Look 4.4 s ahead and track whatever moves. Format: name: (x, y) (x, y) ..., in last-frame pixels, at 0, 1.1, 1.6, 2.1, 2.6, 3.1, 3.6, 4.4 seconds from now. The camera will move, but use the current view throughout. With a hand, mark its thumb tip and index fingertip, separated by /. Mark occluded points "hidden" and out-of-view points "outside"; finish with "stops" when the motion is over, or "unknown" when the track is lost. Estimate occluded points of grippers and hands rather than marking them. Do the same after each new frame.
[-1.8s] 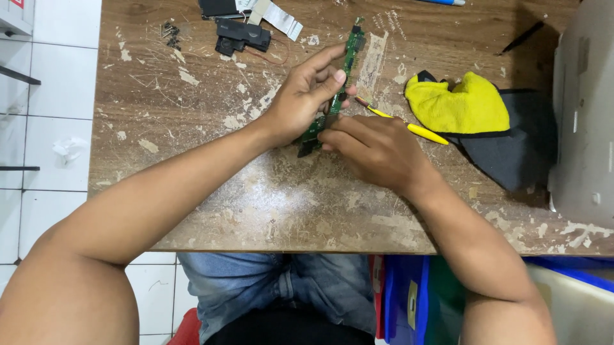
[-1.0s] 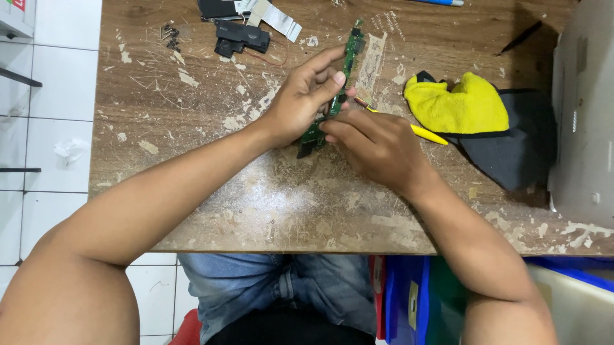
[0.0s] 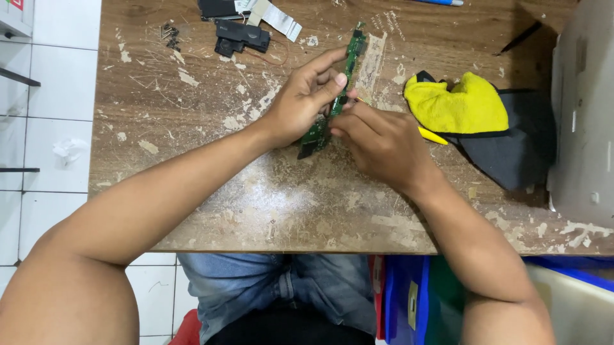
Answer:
right hand: (334, 124)/(337, 129) (334, 128)/(336, 131) (330, 139)/(327, 133) (335, 128)/(331, 134) (328, 135)/(330, 138) (326, 138)/(325, 138) (332, 138)/(337, 138) (334, 134)/(328, 137)

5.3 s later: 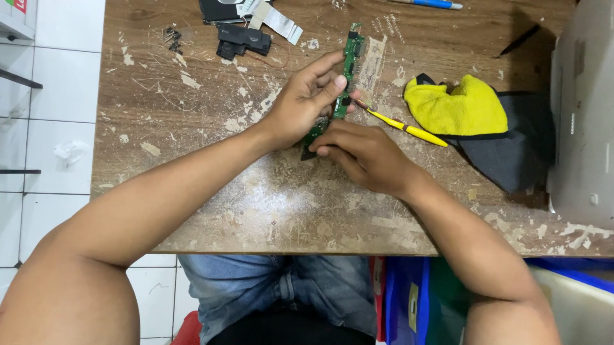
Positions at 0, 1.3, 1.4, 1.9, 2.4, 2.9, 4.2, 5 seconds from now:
right hand: (320, 151)/(311, 149) (321, 144)/(314, 135) (327, 130)/(321, 123) (329, 130)/(323, 123) (328, 138)/(320, 134) (318, 151)/(308, 145) (321, 146)/(314, 140) (324, 147)/(318, 147)

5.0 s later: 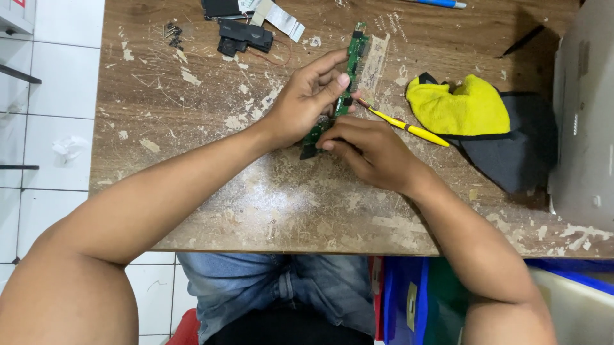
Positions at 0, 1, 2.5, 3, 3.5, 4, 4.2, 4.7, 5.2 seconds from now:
right hand: (324, 146)/(319, 146) (326, 141)/(319, 140) (325, 143)/(317, 139) (317, 146)/(308, 142) (318, 144)/(311, 137) (322, 146)/(316, 143) (324, 145)/(317, 143) (325, 150)/(321, 149) (333, 138)/(331, 134)

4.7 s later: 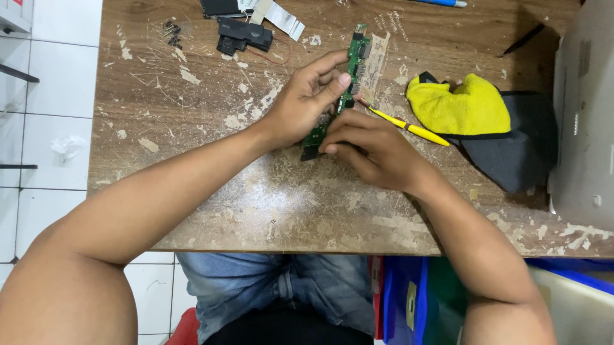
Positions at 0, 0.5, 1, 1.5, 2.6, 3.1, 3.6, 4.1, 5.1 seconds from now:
green circuit board: (345, 101) (345, 96) (340, 91) (340, 92) (339, 91) (339, 90) (339, 91) (339, 90) (335, 87)
left hand: (347, 79)/(349, 49) (346, 77)/(346, 45) (338, 71)/(339, 43) (337, 71)/(335, 43) (337, 69)/(332, 41) (335, 69)/(335, 41) (335, 70)/(333, 41) (335, 70)/(340, 44) (331, 62)/(339, 42)
right hand: (326, 150)/(322, 148) (334, 137)/(332, 133) (337, 138)/(336, 135) (346, 142)/(347, 137) (335, 148)/(328, 144) (336, 140)/(327, 135) (338, 142)/(332, 140) (331, 149)/(324, 146) (342, 142)/(339, 139)

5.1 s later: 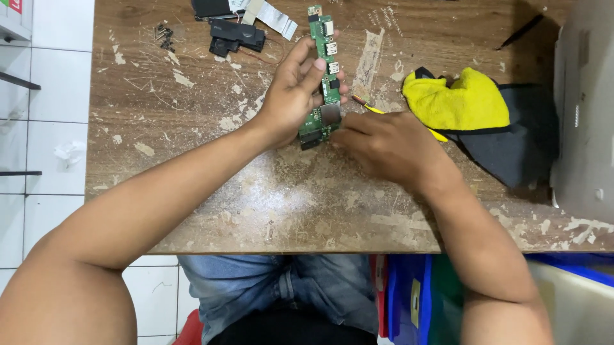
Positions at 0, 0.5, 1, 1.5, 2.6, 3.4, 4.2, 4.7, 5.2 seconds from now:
right hand: (338, 141)/(334, 138) (319, 150)/(310, 145) (335, 139)/(333, 139) (314, 150)/(311, 144) (327, 145)/(314, 140) (327, 137)/(322, 134) (339, 135)/(334, 140) (339, 140)/(335, 143) (333, 139)/(329, 139)

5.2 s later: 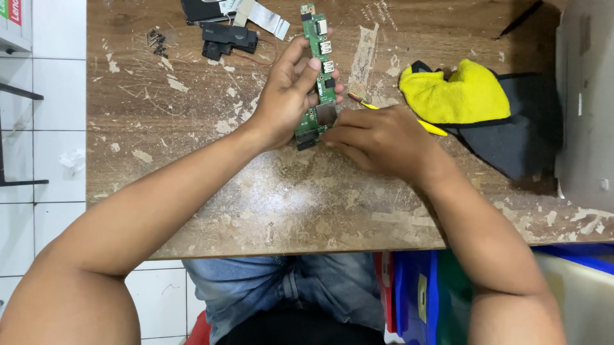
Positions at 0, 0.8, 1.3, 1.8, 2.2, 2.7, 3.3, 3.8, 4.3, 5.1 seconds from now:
small black tool: hidden hidden (356, 132) (363, 121) (363, 111) (362, 115) (360, 113) (361, 112) (360, 119) (358, 126)
right hand: (330, 139)/(326, 138) (340, 126)/(339, 124) (344, 123)/(351, 133) (355, 116)/(358, 124) (349, 119)/(350, 117) (348, 121)/(348, 120) (346, 119)/(346, 115) (345, 122)/(345, 117) (344, 130)/(343, 125) (344, 137)/(343, 132)

